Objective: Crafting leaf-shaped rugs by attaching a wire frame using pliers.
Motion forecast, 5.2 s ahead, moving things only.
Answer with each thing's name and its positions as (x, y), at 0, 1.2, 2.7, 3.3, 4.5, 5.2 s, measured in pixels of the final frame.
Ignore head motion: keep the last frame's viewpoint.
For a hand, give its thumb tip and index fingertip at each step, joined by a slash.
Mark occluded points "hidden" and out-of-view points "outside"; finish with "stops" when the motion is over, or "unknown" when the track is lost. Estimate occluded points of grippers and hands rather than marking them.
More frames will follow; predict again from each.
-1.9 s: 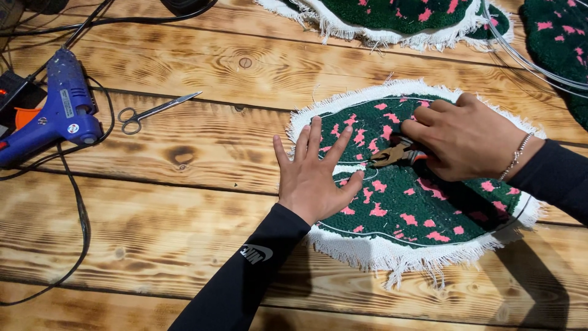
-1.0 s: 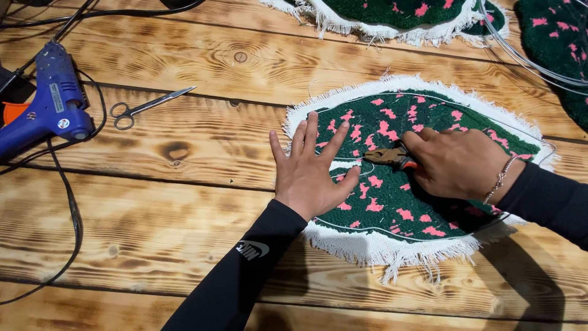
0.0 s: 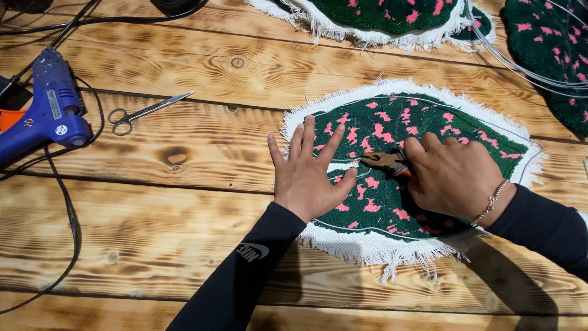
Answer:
red-handled pliers: (396, 163) (392, 173) (398, 177) (396, 176) (411, 164) (430, 166)
left hand: (353, 172)/(340, 126) (353, 174)/(338, 126) (355, 170)/(339, 126) (357, 172)/(339, 126) (358, 173)/(341, 124) (350, 134)/(317, 88)
right hand: (408, 178)/(418, 154) (397, 188)/(421, 177) (401, 194)/(426, 183) (400, 193)/(422, 184) (405, 181)/(407, 176) (430, 186)/(419, 180)

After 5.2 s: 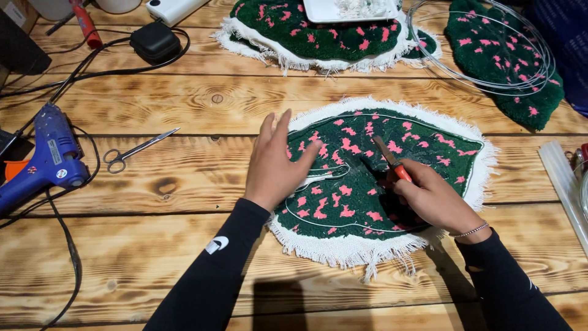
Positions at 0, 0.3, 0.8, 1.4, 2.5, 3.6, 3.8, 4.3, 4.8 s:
red-handled pliers: (396, 166) (389, 154) (369, 151) (368, 179) (379, 215) (380, 212) (380, 210) (373, 213) (397, 217)
leaf-shaped wire frame: (350, 169) (347, 169) (349, 171) (350, 197) (346, 204) (344, 203) (344, 202) (344, 200) (351, 201)
left hand: (318, 145)/(285, 110) (299, 137)/(281, 126) (306, 152)/(291, 137) (345, 208)/(348, 205) (339, 209)/(338, 212) (341, 203)/(339, 214) (341, 199)/(340, 215) (340, 195)/(338, 214) (342, 200)/(341, 213)
right hand: (398, 184)/(389, 180) (376, 173)/(369, 169) (351, 166)/(354, 171) (357, 200)/(351, 197) (380, 241)/(402, 216) (381, 226)/(387, 196) (379, 226)/(390, 203) (372, 227)/(387, 211) (384, 238)/(410, 218)

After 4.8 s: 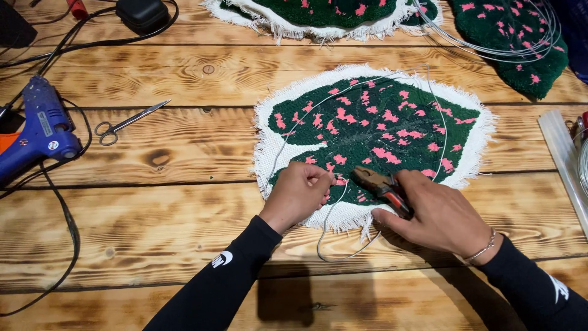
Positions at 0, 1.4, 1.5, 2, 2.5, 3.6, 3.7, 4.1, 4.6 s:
red-handled pliers: (388, 191) (354, 165) (348, 163) (341, 167) (354, 151) (358, 162) (359, 162) (357, 163) (362, 151)
leaf-shaped wire frame: (344, 179) (343, 182) (342, 182) (340, 182) (342, 168) (332, 170) (333, 170) (334, 169) (337, 154)
left hand: (333, 176)/(332, 189) (330, 188)/(313, 152) (329, 187)/(313, 151) (327, 184)/(314, 158) (258, 133)/(274, 131) (280, 151)/(284, 122) (280, 150)/(285, 122) (285, 150)/(290, 127) (262, 157)/(263, 139)
right hand: (374, 212)/(401, 192) (349, 180)/(358, 179) (342, 178)/(352, 176) (343, 183)/(345, 175) (342, 168)/(344, 177) (337, 169)/(336, 172) (337, 169)/(337, 173) (337, 171)/(335, 174) (338, 153)/(338, 158)

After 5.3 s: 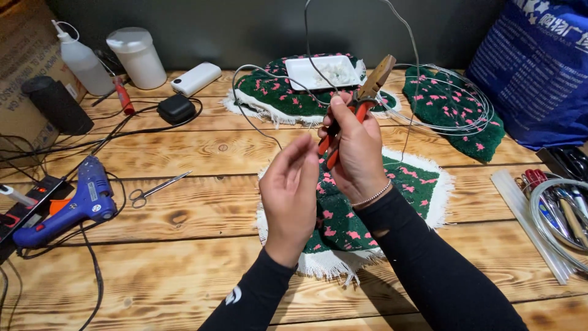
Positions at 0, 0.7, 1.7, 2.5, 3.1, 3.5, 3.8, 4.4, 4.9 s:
red-handled pliers: (356, 109) (396, 101) (391, 133) (387, 138) (380, 160) stops
leaf-shaped wire frame: (333, 101) (332, 86) (328, 174) (327, 178) (323, 182) (322, 182) (323, 181) (322, 182) (316, 179)
left hand: (314, 160)/(312, 142) (330, 76)/(337, 78) (324, 162)/(329, 159) (327, 169)/(326, 166) (321, 170)/(320, 167) (320, 172)/(320, 168) (318, 173)/(319, 168) (318, 174)/(317, 170) (312, 170)/(313, 164)
right hand: (339, 99)/(337, 97) (338, 95)/(329, 99) (372, 147)/(370, 143) (376, 153)/(372, 151) (380, 136)/(376, 138) (361, 124)/(347, 134) (360, 128)/(341, 132) (363, 133)/(346, 135) (362, 139)/(339, 139)

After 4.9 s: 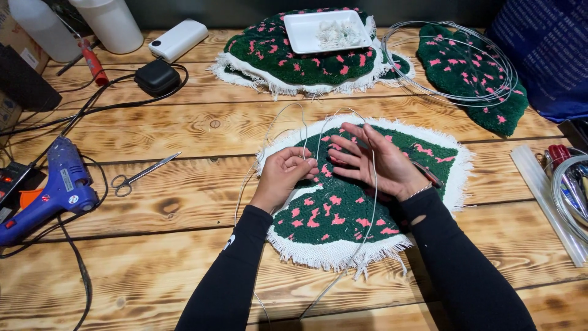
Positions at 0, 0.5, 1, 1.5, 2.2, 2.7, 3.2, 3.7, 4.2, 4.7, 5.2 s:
leaf-shaped wire frame: (315, 172) (312, 170) (309, 167) (310, 167) (304, 172) (299, 172) (298, 173) (294, 171) stops
left hand: (310, 162)/(311, 155) (309, 150)/(306, 143) (307, 151)/(310, 144) (307, 154)/(308, 148) (279, 114)/(262, 120) (285, 118)/(258, 134) (271, 114)/(255, 134) (273, 112)/(267, 119) (262, 109)/(261, 119) (262, 108)/(259, 118) (260, 111)/(253, 126)
right hand: (369, 126)/(341, 126) (371, 151)/(385, 130) (316, 153)/(309, 148) (319, 154)/(311, 154) (312, 165)/(308, 163) (306, 168)/(305, 167) (306, 167)/(303, 165) (299, 168)/(294, 171) (295, 173)/(289, 174) (293, 167)/(293, 178) (288, 172)/(298, 186)

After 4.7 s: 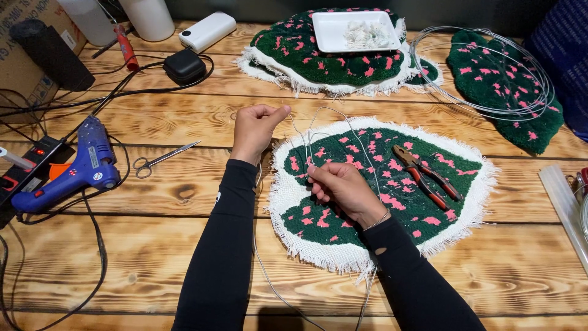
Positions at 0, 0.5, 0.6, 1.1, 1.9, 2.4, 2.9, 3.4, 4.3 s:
leaf-shaped wire frame: (309, 171) (309, 173) (309, 174) (310, 172) (320, 176) (312, 176) (311, 177) (313, 176) (306, 181)
left hand: (288, 108)/(283, 118) (285, 111)/(277, 125) (285, 111)/(276, 125) (286, 110)/(280, 123) (283, 115)/(274, 131) (274, 111)/(289, 124) (272, 118)/(287, 128) (272, 114)/(296, 132) (312, 121)/(301, 129)
right hand: (314, 169)/(313, 181) (308, 174)/(317, 188) (308, 174)/(319, 188) (320, 163)/(306, 164) (326, 170)/(323, 170) (319, 170)/(315, 171) (316, 173)/(312, 172) (322, 169)/(315, 169) (314, 176)/(308, 175)

